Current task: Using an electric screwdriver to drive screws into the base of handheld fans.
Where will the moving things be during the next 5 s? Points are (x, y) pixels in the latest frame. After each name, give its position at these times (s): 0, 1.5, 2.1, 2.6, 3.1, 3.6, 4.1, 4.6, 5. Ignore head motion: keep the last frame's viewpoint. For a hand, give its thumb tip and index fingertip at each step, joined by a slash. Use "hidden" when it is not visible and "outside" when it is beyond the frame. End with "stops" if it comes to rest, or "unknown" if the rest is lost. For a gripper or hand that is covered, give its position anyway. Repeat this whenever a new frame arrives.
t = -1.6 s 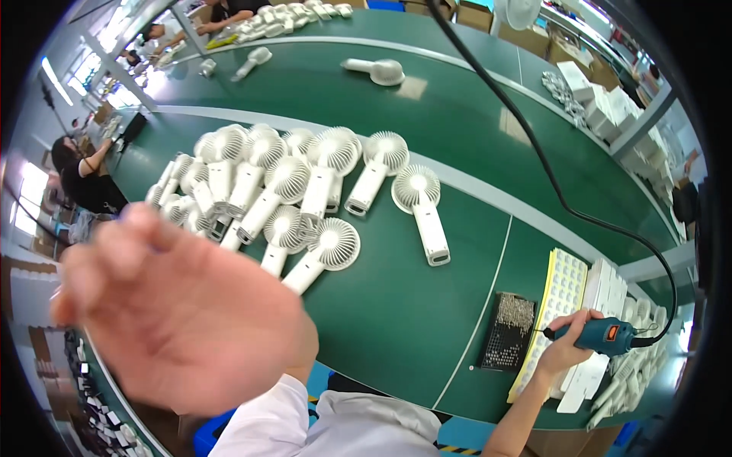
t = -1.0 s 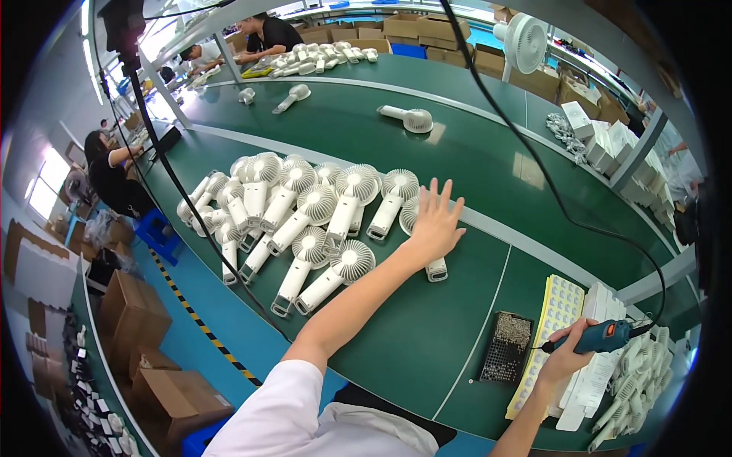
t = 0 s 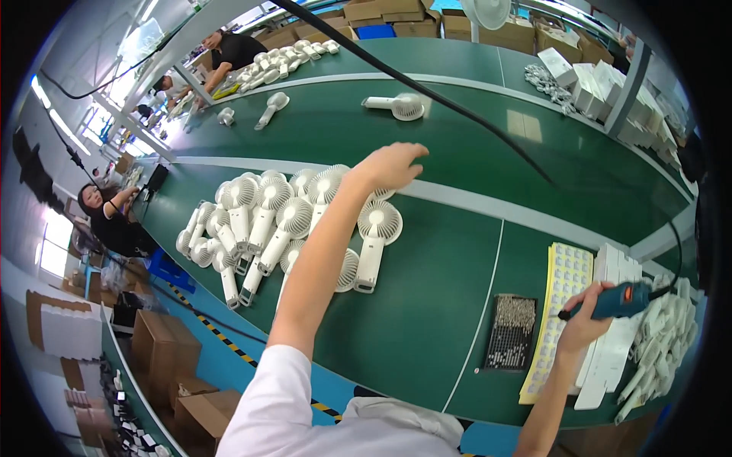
teal electric screwdriver: (615, 302) (611, 308) (623, 318) (614, 349) (593, 359) (585, 359) (529, 369) (539, 363) (518, 360)
white handheld fan: (397, 106) (471, 240) (482, 269) (474, 267) (463, 285) (462, 287) (465, 290) stops
left hand: (418, 171)/(423, 151) (484, 249)/(488, 246) (494, 294)/(500, 282) (488, 284)/(492, 280) (475, 300)/(478, 295) (474, 305)/(479, 300) (476, 312)/(481, 304) stops
right hand: (596, 284)/(601, 281) (592, 287)/(600, 284) (605, 295)/(615, 292) (608, 322)/(621, 314) (584, 333)/(601, 322) (583, 334)/(594, 326) (547, 361)/(545, 338) (555, 355)/(560, 326) (534, 352)/(532, 327)

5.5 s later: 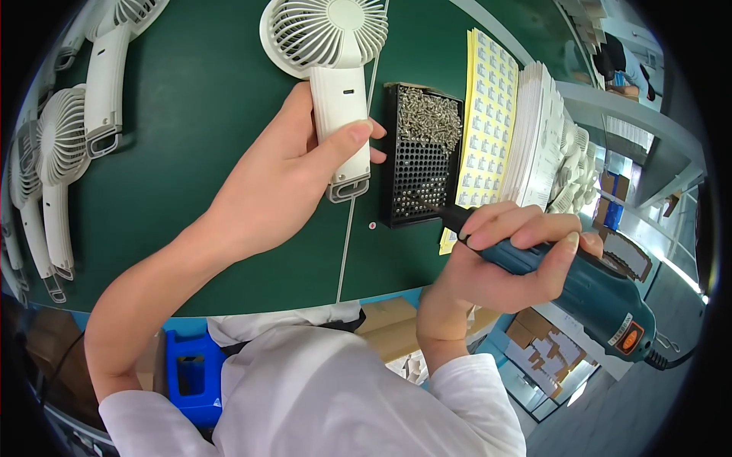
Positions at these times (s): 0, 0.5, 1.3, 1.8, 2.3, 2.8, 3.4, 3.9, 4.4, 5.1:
teal electric screwdriver: (566, 280) (561, 280) (567, 280) (613, 227) (538, 79) (528, 67) (526, 71) (558, 117) (570, 131) (596, 226)
white handheld fan: (336, 78) (337, 77) (342, 79) (341, 68) (553, 223) (579, 198) (588, 210) hidden hidden hidden
left hand: (365, 120)/(361, 102) (366, 119)/(363, 100) (365, 126)/(363, 107) (346, 116)/(348, 92) (544, 256)/(532, 224) (575, 214)/(567, 200) (585, 216)/(589, 200) unknown
right hand: (575, 246)/(588, 222) (567, 242)/(578, 215) (587, 247)/(595, 204) (607, 173)/(608, 168) (517, 84)/(508, 86) (509, 71)/(498, 75) (508, 72)/(495, 71) (547, 102)/(534, 94) (568, 125)/(553, 113) (585, 184)/(592, 166)

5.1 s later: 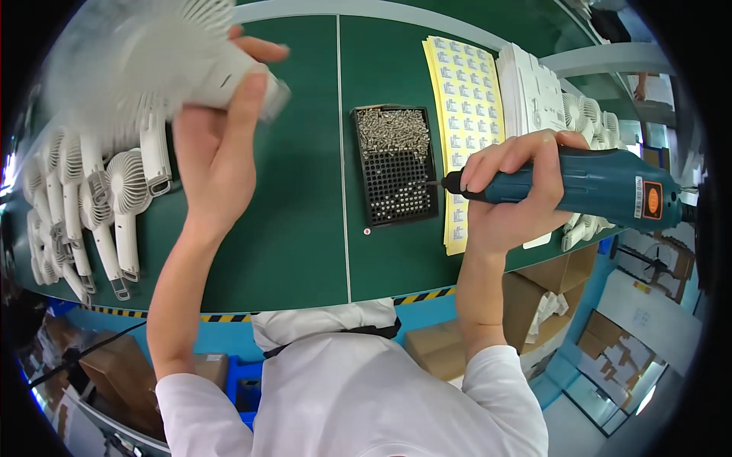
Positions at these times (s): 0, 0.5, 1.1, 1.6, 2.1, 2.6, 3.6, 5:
teal electric screwdriver: (578, 185) (575, 194) (564, 192) (570, 219) (458, 272) (486, 260) (520, 244) (593, 217)
white handheld fan: (183, 63) (248, 88) (259, 95) (276, 122) (284, 139) (282, 140) (282, 137) (195, 63)
left hand: (259, 69)/(272, 61) (280, 101)/(288, 94) (286, 107)/(299, 103) (320, 147)/(329, 132) (339, 163)/(342, 152) (335, 163)/(340, 151) (331, 161)/(337, 145) (222, 103)/(188, 73)
right hand: (543, 141)/(554, 122) (535, 146)/(563, 129) (524, 146)/(547, 131) (569, 178)/(578, 156) (508, 280)/(494, 208) (529, 244)/(517, 188) (522, 211)/(527, 180) (582, 176)/(596, 155)

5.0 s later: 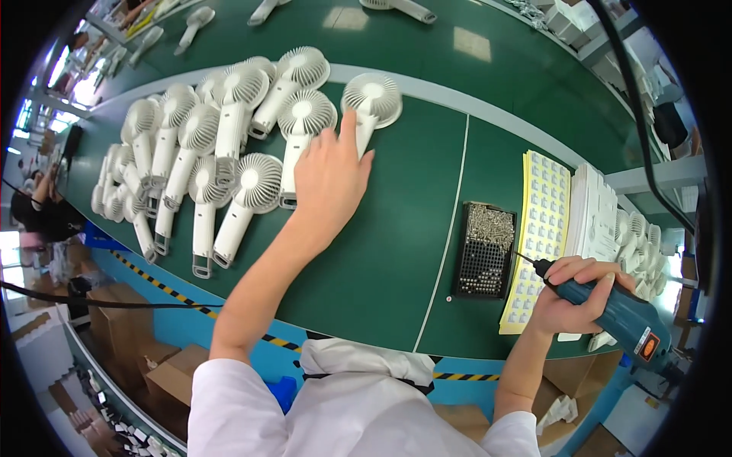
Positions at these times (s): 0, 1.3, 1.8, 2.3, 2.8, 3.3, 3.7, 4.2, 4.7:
teal electric screwdriver: (612, 308) (608, 287) (585, 299) (580, 299) (579, 298) (579, 310) (539, 328) (521, 311) (563, 316)
white handheld fan: (367, 117) hidden (322, 154) stops
white handheld fan: (398, 6) (442, 30) (420, 191) (421, 190) (420, 188) (419, 192) (423, 204) stops
left hand: (368, 155)/(349, 118) (443, 38)/(443, 41) (427, 200)/(430, 189) (433, 203)/(437, 192) (435, 205)/(438, 194) (438, 212)/(442, 201) (448, 227)/(448, 218) stops
right hand: (610, 279)/(622, 265) (589, 260)/(601, 250) (569, 264)/(587, 251) (566, 268)/(584, 251) (570, 267)/(585, 250) (576, 279)/(587, 263) (570, 331)/(565, 294) (540, 299)/(536, 266) (566, 290)/(578, 272)

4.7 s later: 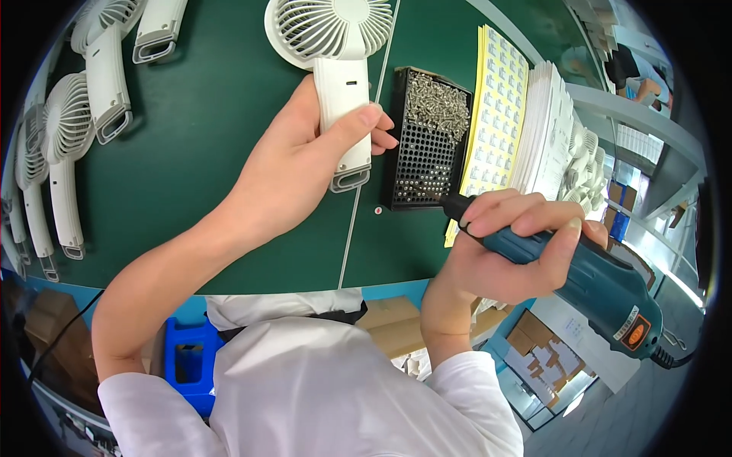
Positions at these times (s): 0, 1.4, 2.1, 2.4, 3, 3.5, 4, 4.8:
teal electric screwdriver: (574, 268) (593, 283) (603, 241) (595, 241) (597, 245) (594, 236) (591, 281) (572, 281)
white handheld fan: (340, 66) (345, 61) outside stops
white handheld fan: hidden hidden hidden hidden outside (361, 64) (363, 76) (351, 78)
right hand: (583, 234)/(597, 211) (609, 254)/(626, 227) (597, 210)/(604, 200) (586, 205)/(589, 194) (591, 203)/(606, 191) (585, 191)/(594, 179) (615, 268)/(626, 238) (603, 268)/(607, 213)

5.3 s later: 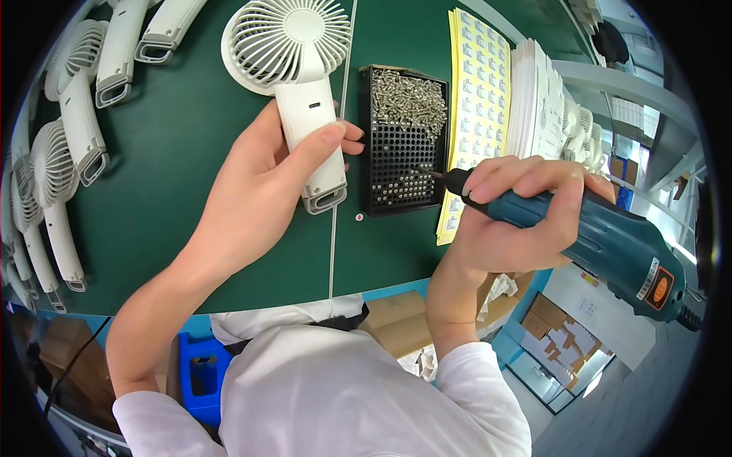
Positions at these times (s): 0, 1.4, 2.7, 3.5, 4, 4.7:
teal electric screwdriver: (586, 231) (563, 267) (591, 213) (600, 232) (593, 222) (590, 225)
white handheld fan: (302, 89) (307, 89) outside stops
white handheld fan: hidden hidden outside (206, 37) (270, 51) (291, 65)
left hand: (338, 127)/(339, 113) (342, 124)/(343, 108) outside (295, 52)/(303, 48) (316, 90)/(315, 69) (330, 103)/(328, 106)
right hand: (581, 185)/(597, 161) (576, 238)/(581, 198) (574, 175)/(583, 167) (586, 187)/(601, 170) (569, 169)/(584, 152) (579, 178)/(581, 168)

